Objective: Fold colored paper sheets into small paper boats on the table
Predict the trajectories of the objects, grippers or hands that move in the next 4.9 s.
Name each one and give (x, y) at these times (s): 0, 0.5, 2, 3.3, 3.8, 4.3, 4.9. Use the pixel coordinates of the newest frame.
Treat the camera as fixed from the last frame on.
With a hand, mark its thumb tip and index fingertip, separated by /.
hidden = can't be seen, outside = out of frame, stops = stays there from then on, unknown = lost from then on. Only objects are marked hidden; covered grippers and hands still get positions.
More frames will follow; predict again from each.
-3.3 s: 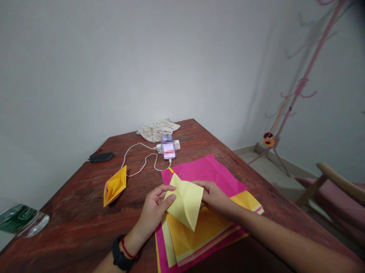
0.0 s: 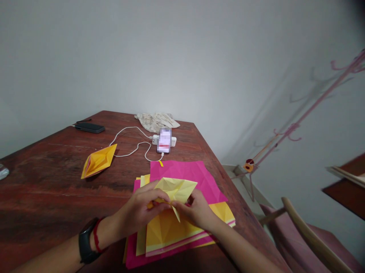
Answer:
pale yellow folded paper boat: (176, 192) (180, 208) (168, 213) (168, 214) (171, 217) (171, 218) (174, 199)
left hand: (168, 206)/(169, 205) (161, 212)/(165, 199) (168, 197)/(166, 200) (167, 198)/(166, 199) (167, 200)/(169, 195) (166, 201)/(169, 191) (168, 196)/(166, 191)
right hand: (171, 205)/(167, 194) (183, 195)/(181, 191) (175, 203)/(169, 198) (176, 200)/(170, 197) (178, 198)/(177, 193) (177, 196)/(175, 201) (183, 188)/(180, 187)

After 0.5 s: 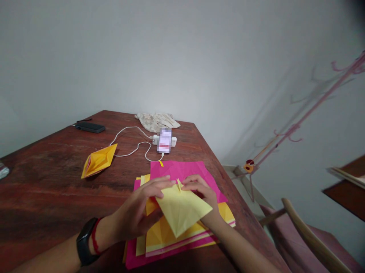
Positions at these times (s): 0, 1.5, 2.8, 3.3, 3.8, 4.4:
pale yellow folded paper boat: (180, 209) (168, 213) (168, 215) (171, 217) (171, 218) (174, 199)
left hand: (161, 213)/(165, 199) (168, 198)/(165, 200) (167, 198)/(166, 200) (167, 200)/(169, 196) (166, 201)/(169, 191) (168, 196)/(166, 192)
right hand: (183, 195)/(181, 192) (175, 204)/(169, 198) (176, 201)/(170, 198) (178, 199)/(177, 193) (177, 197)/(175, 201) (183, 189)/(180, 187)

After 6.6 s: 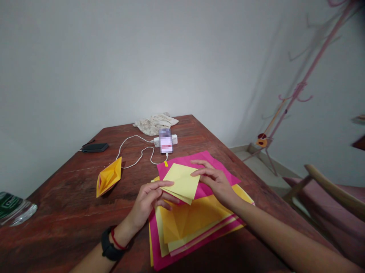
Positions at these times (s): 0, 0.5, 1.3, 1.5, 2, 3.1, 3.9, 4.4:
pale yellow folded paper boat: (181, 182) (180, 178) (189, 189) (187, 195) (186, 187) (185, 193) (182, 194) (181, 195)
left hand: (166, 189)/(174, 186) (174, 189)/(169, 174) (174, 198)/(182, 190) (177, 203)/(184, 195) (177, 199)/(183, 196) (186, 217)/(179, 197) (178, 201)/(178, 182) (173, 199)/(178, 188)
right hand: (197, 175)/(192, 177) (190, 186)/(190, 168) (191, 192)/(192, 190) (189, 195)/(190, 195) (186, 195)/(188, 191) (183, 214)/(176, 197) (187, 194)/(185, 186) (191, 194)/(184, 194)

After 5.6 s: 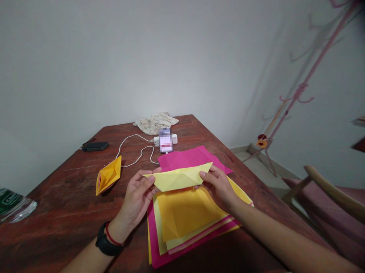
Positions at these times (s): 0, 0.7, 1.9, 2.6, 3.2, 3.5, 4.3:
pale yellow folded paper boat: (179, 178) (175, 183) (188, 206) (186, 208) (186, 204) (186, 204) (184, 200)
left hand: (156, 178)/(150, 175) (166, 183)/(166, 175) (183, 208)/(183, 206) (182, 205)/(186, 206) (181, 203)/(181, 203) (182, 204)/(182, 204) (178, 194)/(176, 204)
right hand: (199, 174)/(196, 172) (192, 183)/(194, 184) (185, 199)/(197, 206) (181, 214)/(190, 216) (180, 210)/(187, 214) (180, 209)/(186, 215) (185, 194)/(189, 190)

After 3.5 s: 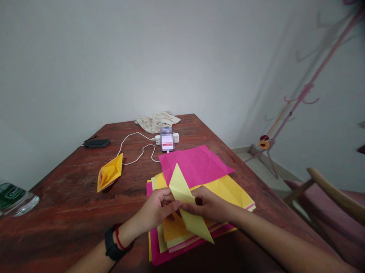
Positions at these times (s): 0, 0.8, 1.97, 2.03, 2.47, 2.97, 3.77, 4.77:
left hand: (183, 202)/(183, 203) (180, 193)/(177, 202) (181, 194)/(180, 202) (180, 194)/(180, 202) (180, 193)/(178, 200) (181, 198)/(181, 204) (177, 193)/(179, 204) (176, 190)/(177, 200)
right hand: (182, 208)/(187, 213) (187, 192)/(190, 189) (191, 195)/(192, 205) (191, 194)/(193, 205) (191, 191)/(192, 204) (184, 207)/(183, 204) (183, 210)/(180, 207) (183, 208)/(178, 206)

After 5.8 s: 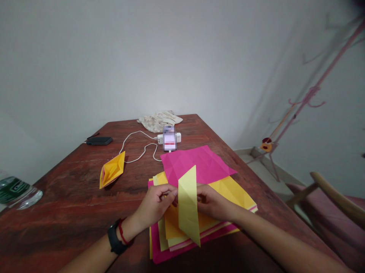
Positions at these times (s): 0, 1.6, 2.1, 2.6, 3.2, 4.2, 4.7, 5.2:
pale yellow folded paper boat: (188, 205) (188, 205) (189, 205) (189, 200) (198, 193) (194, 198) stops
stack of nested golden yellow paper boats: (112, 170) (115, 168) (114, 171) (117, 156) (156, 172) (172, 196) (179, 197) (171, 188)
left hand: (180, 192)/(181, 200) (121, 162)/(108, 158) (110, 168)/(110, 168) (118, 153)/(126, 151) (150, 163)/(162, 162) (170, 185)/(178, 170) (170, 189)/(175, 174) (170, 181)/(171, 164)
right hand: (186, 212)/(178, 207) (185, 210)/(184, 210) (185, 209)/(185, 210) (186, 204)/(185, 206) (194, 188)/(198, 199) (190, 196)/(189, 200) (188, 199)/(183, 196) (190, 195)/(187, 196)

